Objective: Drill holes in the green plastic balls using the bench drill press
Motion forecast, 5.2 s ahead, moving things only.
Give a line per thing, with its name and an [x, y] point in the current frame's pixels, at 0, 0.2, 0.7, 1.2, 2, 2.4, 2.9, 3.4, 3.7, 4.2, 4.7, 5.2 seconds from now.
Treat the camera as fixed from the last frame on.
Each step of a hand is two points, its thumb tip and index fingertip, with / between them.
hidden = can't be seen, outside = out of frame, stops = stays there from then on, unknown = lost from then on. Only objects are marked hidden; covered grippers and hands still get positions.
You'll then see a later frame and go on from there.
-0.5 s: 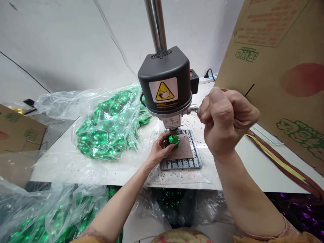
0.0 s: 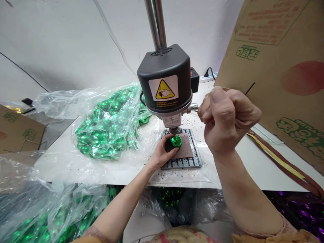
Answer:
shiny green plastic ball: hidden hidden hidden hidden hidden hidden hidden [138, 118] [139, 114] [157, 131] [173, 139] [177, 143]
left hand: [178, 148]/[174, 136] [179, 145]/[174, 137] [181, 148]/[175, 137] [181, 148]/[175, 138] [181, 148]/[175, 138] [179, 148]/[174, 139] [180, 213]/[187, 205] unknown
right hand: [213, 92]/[213, 121] [212, 89]/[212, 119] [211, 88]/[211, 119] [210, 112]/[214, 136] [204, 127]/[216, 145] [210, 79]/[212, 114] [212, 79]/[213, 112] [210, 84]/[212, 117] [210, 85]/[211, 118] [211, 87]/[211, 118] [213, 89]/[211, 119] [209, 81]/[211, 115]

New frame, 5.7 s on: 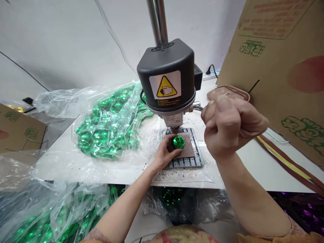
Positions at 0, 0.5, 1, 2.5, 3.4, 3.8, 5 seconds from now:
drill press feed lever: [202, 110] [202, 112] [202, 114] [196, 115] [199, 122] [194, 118] [194, 113]
left hand: [183, 148]/[177, 135] [182, 149]/[177, 136] [182, 149]/[176, 135] [179, 211]/[186, 205] unknown
right hand: [216, 99]/[217, 130] [210, 114]/[220, 137] [211, 121]/[222, 143] [218, 85]/[218, 116] [209, 95]/[211, 122] [213, 95]/[214, 122] [215, 99]/[216, 130]

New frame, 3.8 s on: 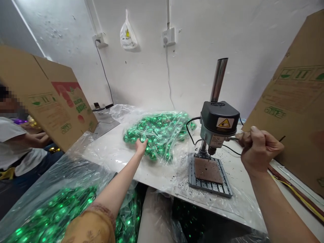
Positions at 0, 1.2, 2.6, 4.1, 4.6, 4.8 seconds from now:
drill press feed lever: [236, 138] [237, 135] [238, 136] [259, 138] [264, 138] [263, 141]
clear plastic bag of green balls: [156, 134] [160, 132] [161, 134] [164, 132] stops
left hand: [149, 137]/[143, 136] [164, 139]/[161, 141] [165, 149]/[167, 145] outside unknown
right hand: [250, 128]/[250, 144] [251, 131]/[251, 147] [252, 133]/[251, 147] [253, 126]/[254, 143] [264, 127]/[257, 143] [256, 127]/[256, 145]

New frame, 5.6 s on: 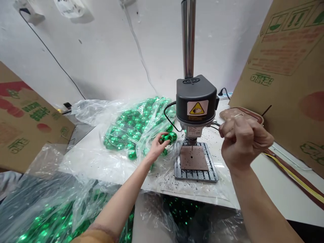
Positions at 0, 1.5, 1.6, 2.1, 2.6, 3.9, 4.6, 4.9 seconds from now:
shiny green plastic ball: [166, 138] [192, 151] [192, 152] [194, 153] [194, 153] [194, 153] [205, 204] hidden
left hand: [171, 140]/[168, 134] [194, 157]/[189, 145] [194, 157]/[189, 146] [197, 160]/[192, 147] [198, 160]/[192, 146] [198, 157]/[192, 147] [208, 216]/[207, 207] [190, 193]/[190, 181]
right hand: [235, 118]/[232, 138] [237, 112]/[234, 137] [237, 111]/[235, 135] [233, 97]/[234, 121] [235, 115]/[235, 137] [228, 135]/[241, 151] [235, 100]/[238, 121] [236, 100]/[237, 121]

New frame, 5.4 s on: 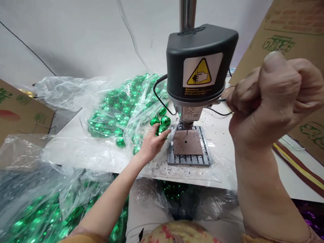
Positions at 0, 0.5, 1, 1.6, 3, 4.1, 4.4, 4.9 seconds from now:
shiny green plastic ball: [162, 130] [181, 132] [184, 134] [187, 135] [188, 139] [188, 139] [190, 172] [191, 205]
drill press feed lever: [226, 100] [230, 98] [233, 99] [234, 99] [227, 106] [231, 104] [232, 96] [231, 96]
left hand: [166, 137]/[169, 130] [184, 135]/[180, 124] [186, 137]/[183, 129] [190, 142]/[185, 130] [191, 146]/[185, 133] [191, 145]/[185, 132] [194, 179]/[194, 167] [188, 212]/[197, 210]
right hand: [270, 58]/[263, 100] [265, 61]/[251, 105] [267, 60]/[257, 105] [266, 60]/[257, 107] [247, 104]/[249, 133] [254, 88]/[244, 121] [259, 48]/[251, 94] [264, 49]/[254, 97]

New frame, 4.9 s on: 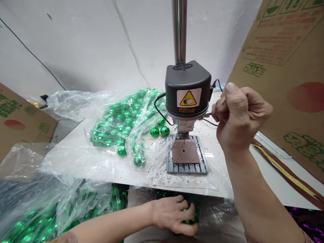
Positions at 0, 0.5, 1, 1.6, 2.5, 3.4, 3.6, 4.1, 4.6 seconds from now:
shiny green plastic ball: [165, 132] [165, 131] [164, 136] [182, 146] [186, 147] [186, 147] [186, 147] [193, 182] hidden
drill press feed lever: [212, 113] [212, 113] [214, 114] [217, 114] [214, 118] [212, 122] [212, 123] [213, 115] [211, 115]
left hand: [188, 224]/[196, 221] [165, 137]/[170, 131] [165, 137]/[163, 129] [182, 150]/[180, 140] [188, 152]/[184, 140] [188, 153]/[184, 141] [188, 153]/[183, 141] [196, 189]/[194, 173] [163, 145]/[165, 141]
right hand: [227, 86]/[227, 115] [227, 89]/[226, 117] [229, 90]/[226, 119] [229, 90]/[228, 118] [230, 109]/[228, 135] [218, 129]/[230, 147] [219, 129]/[228, 148] [227, 84]/[228, 109] [230, 85]/[226, 113]

